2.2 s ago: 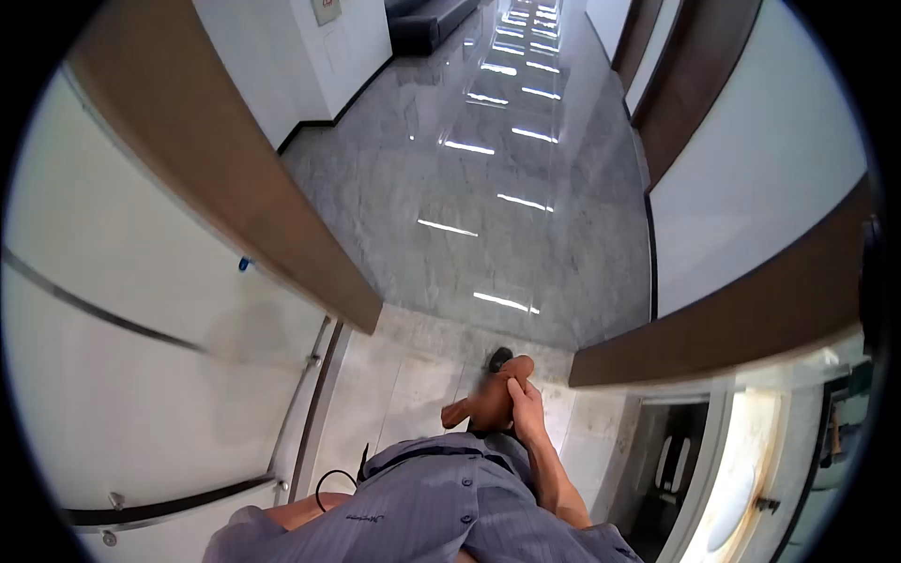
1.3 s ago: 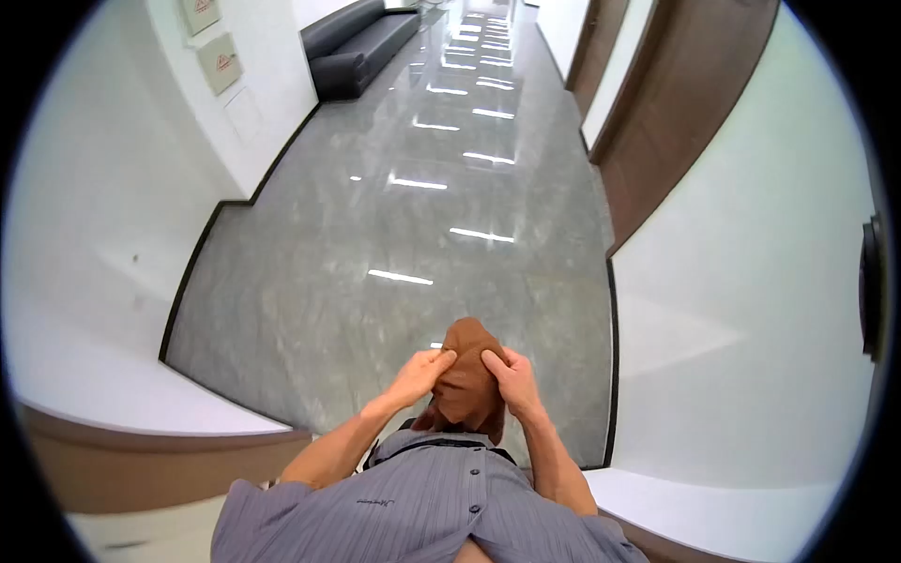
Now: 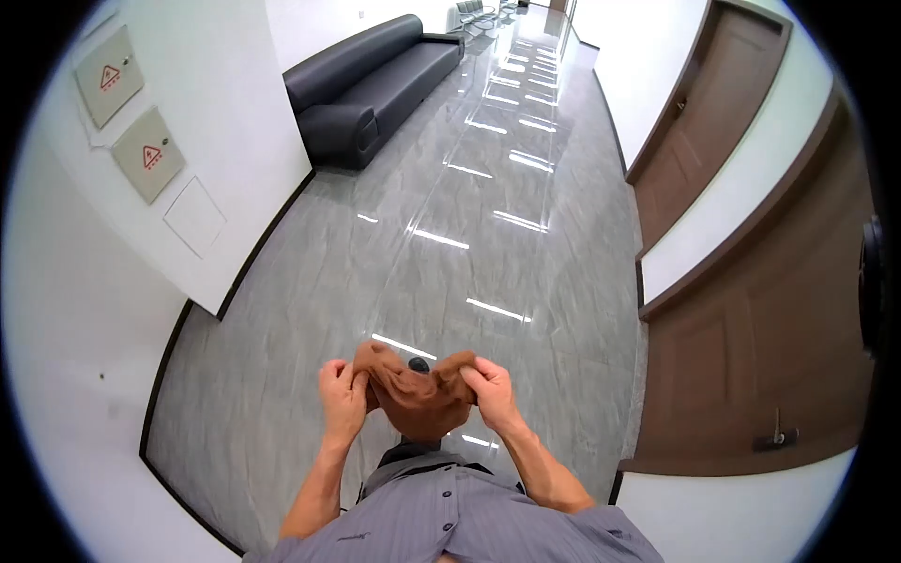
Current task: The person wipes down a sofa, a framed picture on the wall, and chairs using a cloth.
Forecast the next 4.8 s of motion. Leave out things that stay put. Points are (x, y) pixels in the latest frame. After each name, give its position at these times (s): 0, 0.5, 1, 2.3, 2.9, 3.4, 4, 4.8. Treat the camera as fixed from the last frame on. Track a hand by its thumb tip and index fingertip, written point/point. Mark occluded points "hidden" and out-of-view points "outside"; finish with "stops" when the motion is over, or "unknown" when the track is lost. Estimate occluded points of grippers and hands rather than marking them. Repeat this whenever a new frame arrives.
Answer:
brown cloth: (418, 400) (400, 194) (437, 122) (365, 70) (349, 103) (312, 108) (304, 51) (302, 97)
left hand: (365, 375)/(364, 369) (405, 201)/(412, 201) (432, 114)/(436, 108) (347, 95)/(346, 96) (347, 100)/(347, 104) (316, 103)/(315, 106) (303, 91)/(303, 93) (301, 98)/(301, 100)
right hand: (459, 373)/(447, 370) (417, 201)/(408, 203) (418, 120)/(414, 124) (358, 77)/(357, 74) (347, 106)/(348, 102) (311, 109)/(308, 111) (296, 56)/(294, 57) (294, 100)/(293, 101)

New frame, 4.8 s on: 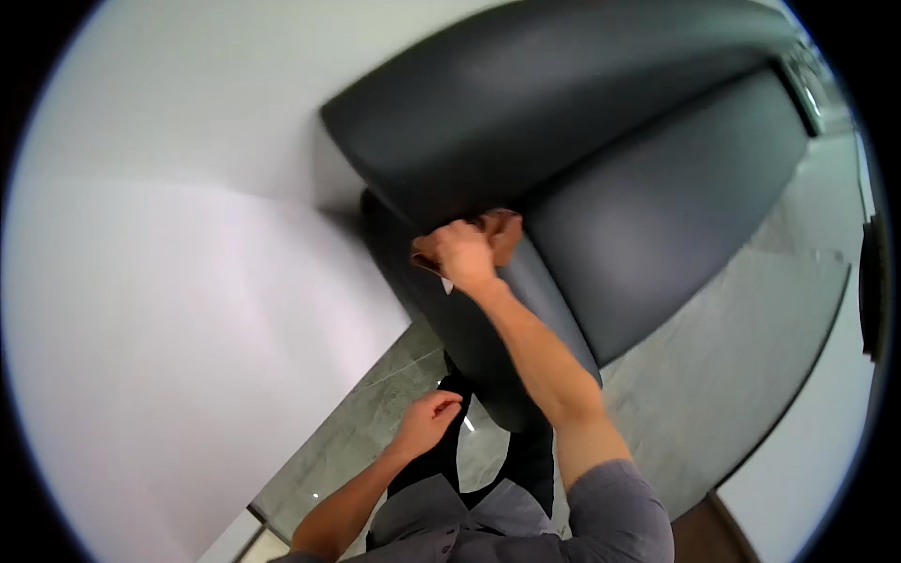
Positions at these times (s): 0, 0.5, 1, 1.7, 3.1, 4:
brown cloth: (479, 239) (596, 338) (574, 268) (621, 302) (673, 119) (703, 215)
left hand: (458, 407)/(459, 400) (491, 315)/(487, 291) (515, 290)/(494, 262) (540, 287)/(499, 263) (536, 272)/(502, 246) (620, 226)/(592, 200)
right hand: (442, 251)/(437, 243) (590, 329)/(595, 321) (551, 272)/(556, 251) (601, 319)/(597, 303) (671, 128)/(668, 108) (702, 234)/(701, 212)

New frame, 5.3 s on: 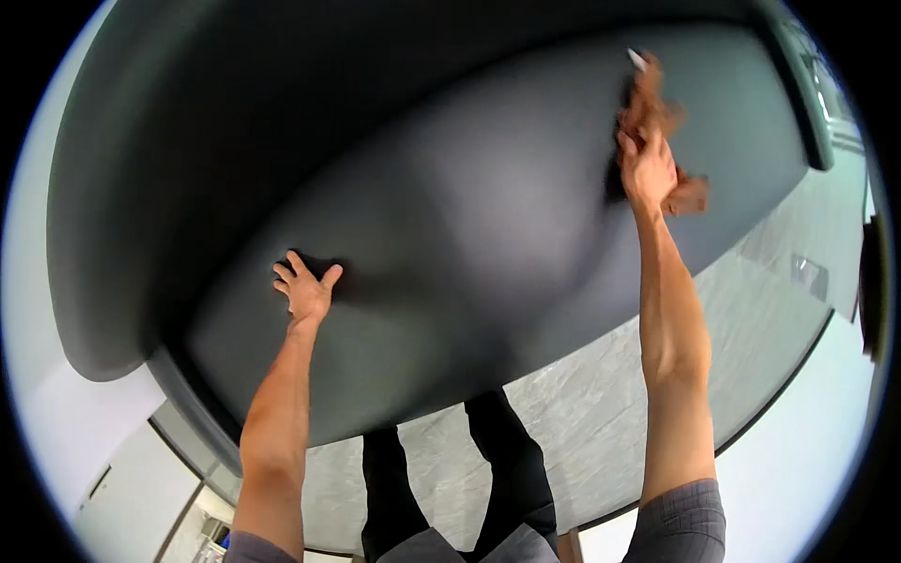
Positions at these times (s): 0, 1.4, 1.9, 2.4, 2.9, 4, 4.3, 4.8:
brown cloth: (655, 134) (434, 135) (727, 69) (676, 34) (687, 133) (728, 206) (792, 146) (745, 148)
left hand: (343, 266)/(291, 252) (383, 239)/(338, 213) (637, 104)/(595, 64) (630, 122)/(587, 83) (627, 121)/(588, 80) (693, 212)/(660, 184) (755, 170)/(741, 143) (719, 153)/(704, 127)
right hand: (621, 141)/(644, 126) (449, 145)/(438, 124) (711, 78)/(718, 67) (680, 45)/(676, 31) (687, 178)/(687, 151) (740, 217)/(739, 197) (789, 154)/(794, 146) (746, 145)/(740, 129)

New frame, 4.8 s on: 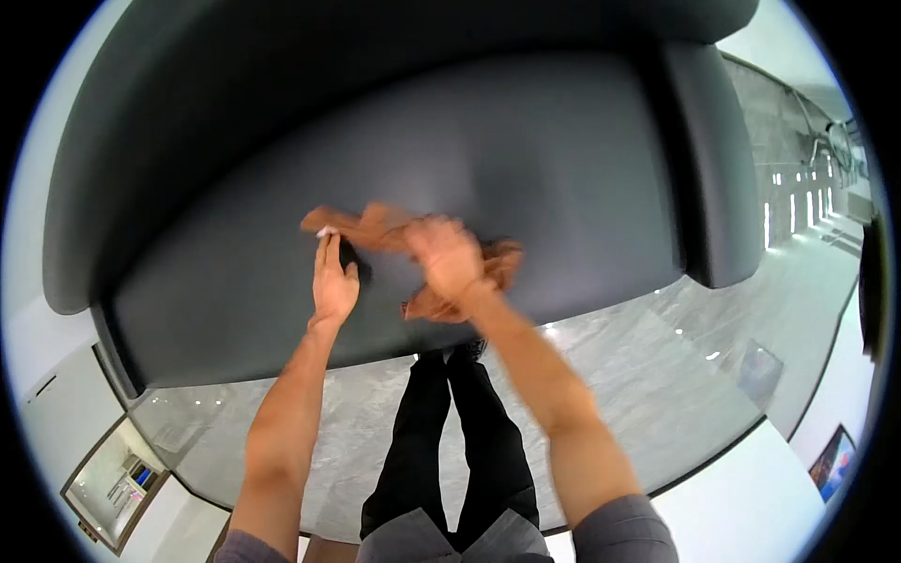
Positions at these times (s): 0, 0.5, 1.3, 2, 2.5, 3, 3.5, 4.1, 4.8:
brown cloth: (420, 253) (466, 134) (620, 85) (600, 258) (479, 357) (690, 296) (743, 275) (780, 224) (748, 177)
left hand: (353, 261)/(339, 232) (422, 242)/(386, 196) (516, 169)/(450, 139) (544, 264)/(528, 220) unknown
right hand: (431, 248)/(423, 227) (424, 181)/(424, 154) (630, 81)/(638, 66) (602, 285)/(609, 265) (515, 340)/(504, 331) (700, 299)/(690, 291) (737, 257)/(738, 242) (762, 195)/(769, 185) (746, 156)/(737, 156)

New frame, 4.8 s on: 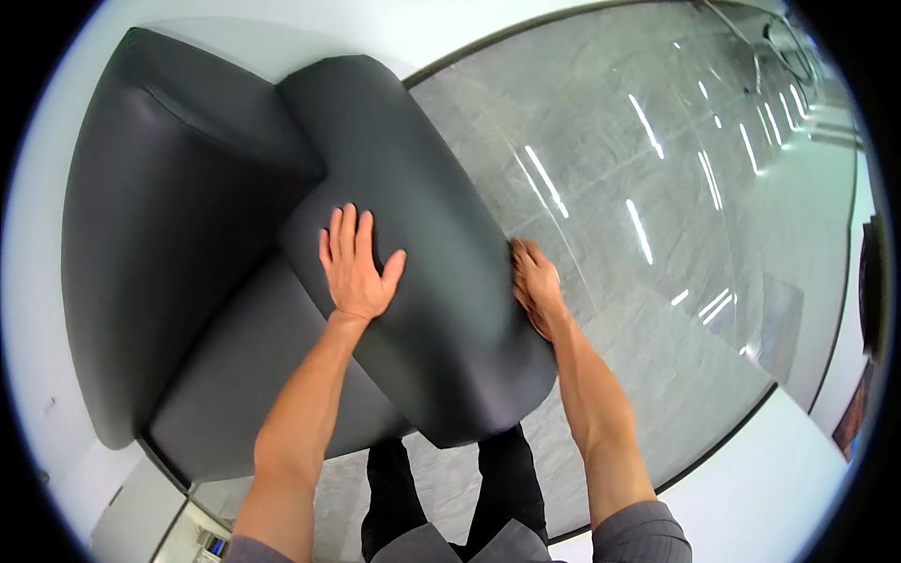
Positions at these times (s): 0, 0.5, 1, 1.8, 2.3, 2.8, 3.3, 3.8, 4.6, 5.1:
brown cloth: (524, 279) (388, 73) (509, 273) (296, 244) (366, 364) (410, 399) (339, 446) (380, 434) (261, 558) (122, 518)
left hand: (398, 254)/(365, 214) (397, 261)/(365, 222) (393, 262)/(360, 221) (421, 439)/(413, 424) (395, 450)/(393, 441) (458, 462)/(454, 455) (424, 487)/(422, 482) (418, 489)/(419, 485) outside (89, 509)/(97, 501)
right hand: (515, 249)/(508, 248) (392, 92)/(395, 82) (449, 178)/(454, 180) (297, 283)/(289, 269) (395, 395)/(394, 385) (455, 438)/(454, 428) (341, 455)/(338, 448) (392, 447)/(391, 432) (256, 562)/(263, 549) (75, 482)/(84, 472)

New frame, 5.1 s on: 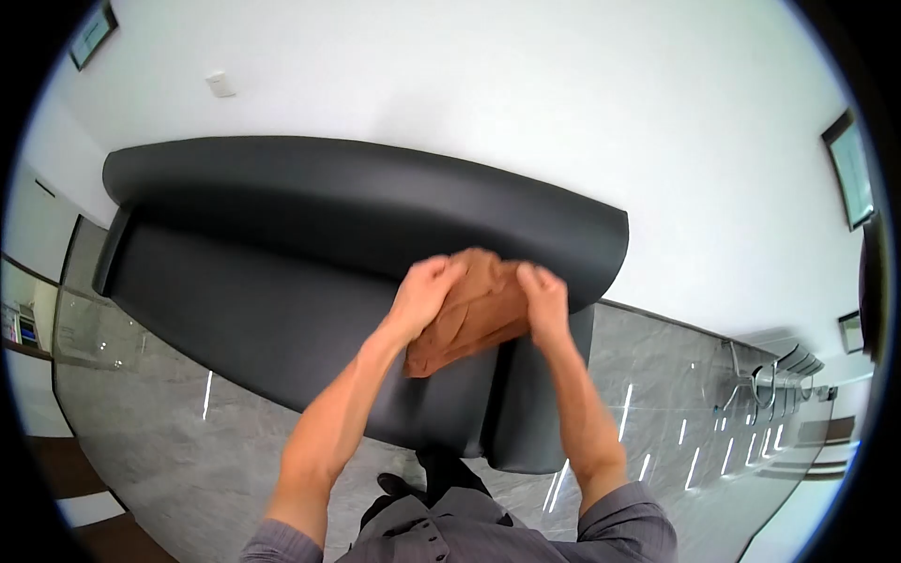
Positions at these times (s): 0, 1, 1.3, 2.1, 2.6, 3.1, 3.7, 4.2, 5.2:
brown cloth: (472, 310) (569, 237) (539, 219) (456, 194) (271, 203) (379, 270) (212, 187) (222, 188) (144, 191)
left hand: (460, 265)/(459, 274) (457, 336)/(457, 336) (449, 349)/(449, 349) (359, 343)/(362, 344) (264, 307)/(267, 306) (293, 339)/(298, 339) (205, 337)/(208, 336) (174, 292)/(175, 288) (118, 266)/(115, 254)
right hand: (522, 267)/(515, 273) (590, 208)/(597, 207) (502, 212)/(514, 192) (436, 177)/(449, 157) (288, 224)/(278, 216) (364, 277)/(355, 272) (216, 207)/(211, 181) (223, 203)/(220, 171) (147, 203)/(143, 179)

